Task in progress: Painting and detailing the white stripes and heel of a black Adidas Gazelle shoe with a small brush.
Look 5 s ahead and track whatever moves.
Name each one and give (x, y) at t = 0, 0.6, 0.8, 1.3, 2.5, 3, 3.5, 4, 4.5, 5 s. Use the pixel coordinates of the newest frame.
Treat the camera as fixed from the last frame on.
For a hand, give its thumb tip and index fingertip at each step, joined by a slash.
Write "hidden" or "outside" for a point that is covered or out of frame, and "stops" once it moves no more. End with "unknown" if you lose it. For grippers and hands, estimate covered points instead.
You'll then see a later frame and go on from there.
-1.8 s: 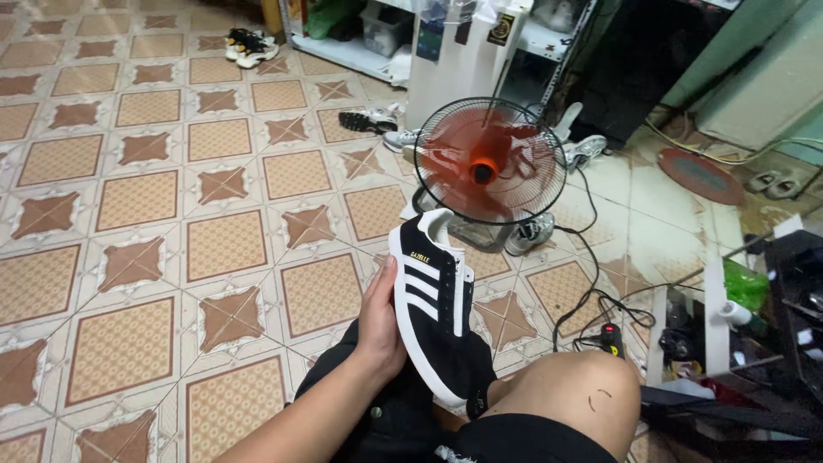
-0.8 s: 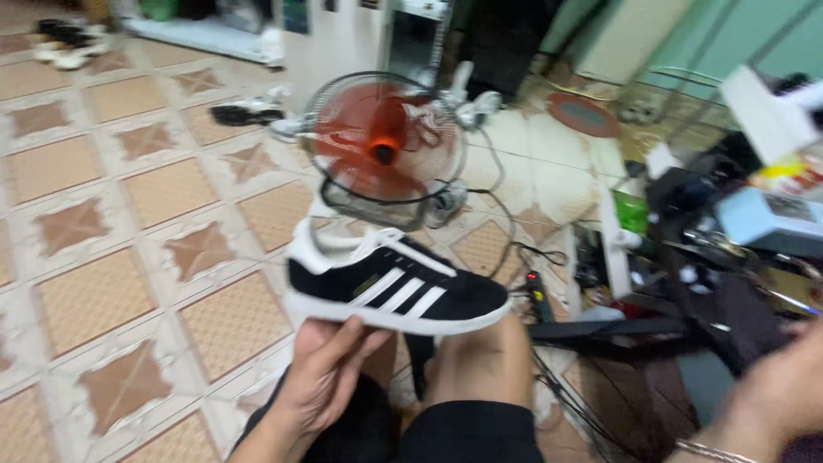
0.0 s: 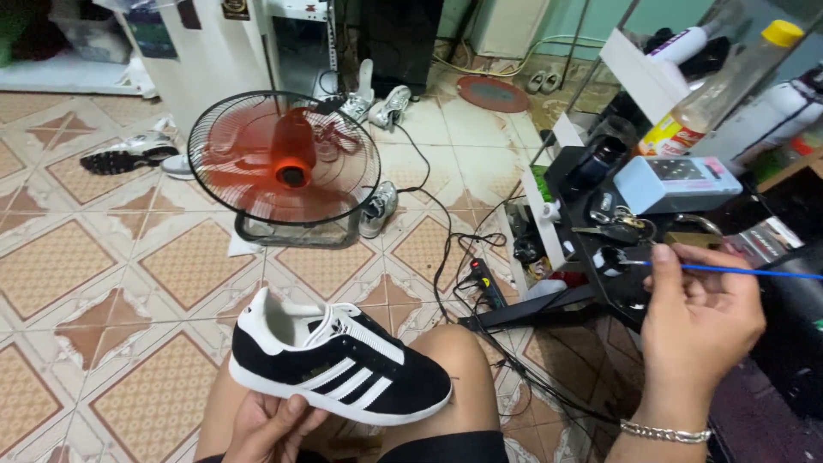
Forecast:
black sneaker with white stripes: (337, 363) (348, 350) (350, 349) (342, 347) (339, 348) (340, 350) (345, 358) stops
thin blue paintbrush: (723, 269) (679, 313) (669, 324) (476, 381) (465, 382) (469, 383) (711, 355) (716, 274) (695, 265) (595, 317)
left hand: (301, 395)/(299, 353) (320, 378)/(321, 339) (321, 377)/(325, 343) (323, 374)/(328, 341) (324, 377)/(327, 343) (322, 379)/(324, 342) (320, 388)/(319, 347) (313, 387)/(315, 352) (320, 381)/(317, 344) (318, 380)/(323, 346)

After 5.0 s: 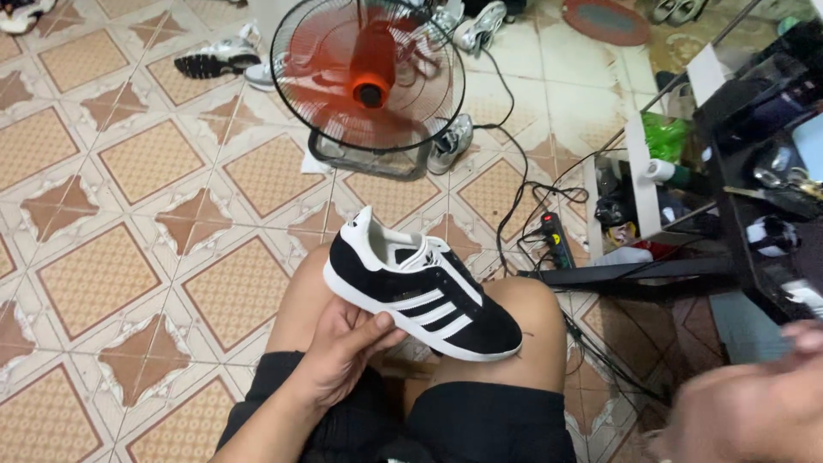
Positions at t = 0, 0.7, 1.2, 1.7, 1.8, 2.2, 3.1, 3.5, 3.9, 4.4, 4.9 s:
thin blue paintbrush: (732, 305) (551, 346) (546, 345) (556, 343) (555, 345) (554, 346) outside outside outside (577, 339) (538, 322)

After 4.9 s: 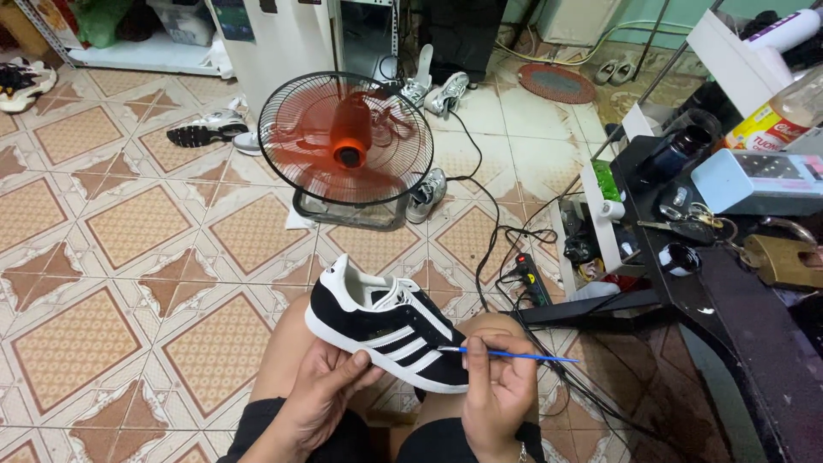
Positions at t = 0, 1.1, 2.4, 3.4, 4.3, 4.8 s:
thin blue paintbrush: (508, 354) (510, 355) (808, 285) (613, 377) (493, 357) (496, 358)
left hand: (365, 349)/(371, 322) (368, 349)/(373, 321) (354, 364)/(354, 328) (373, 351)/(374, 319) stops
right hand: (475, 343)/(491, 340) (478, 343)/(493, 340) (741, 256)/(769, 262) (587, 337)/(604, 348) (454, 336)/(481, 344) (454, 335)/(482, 342)

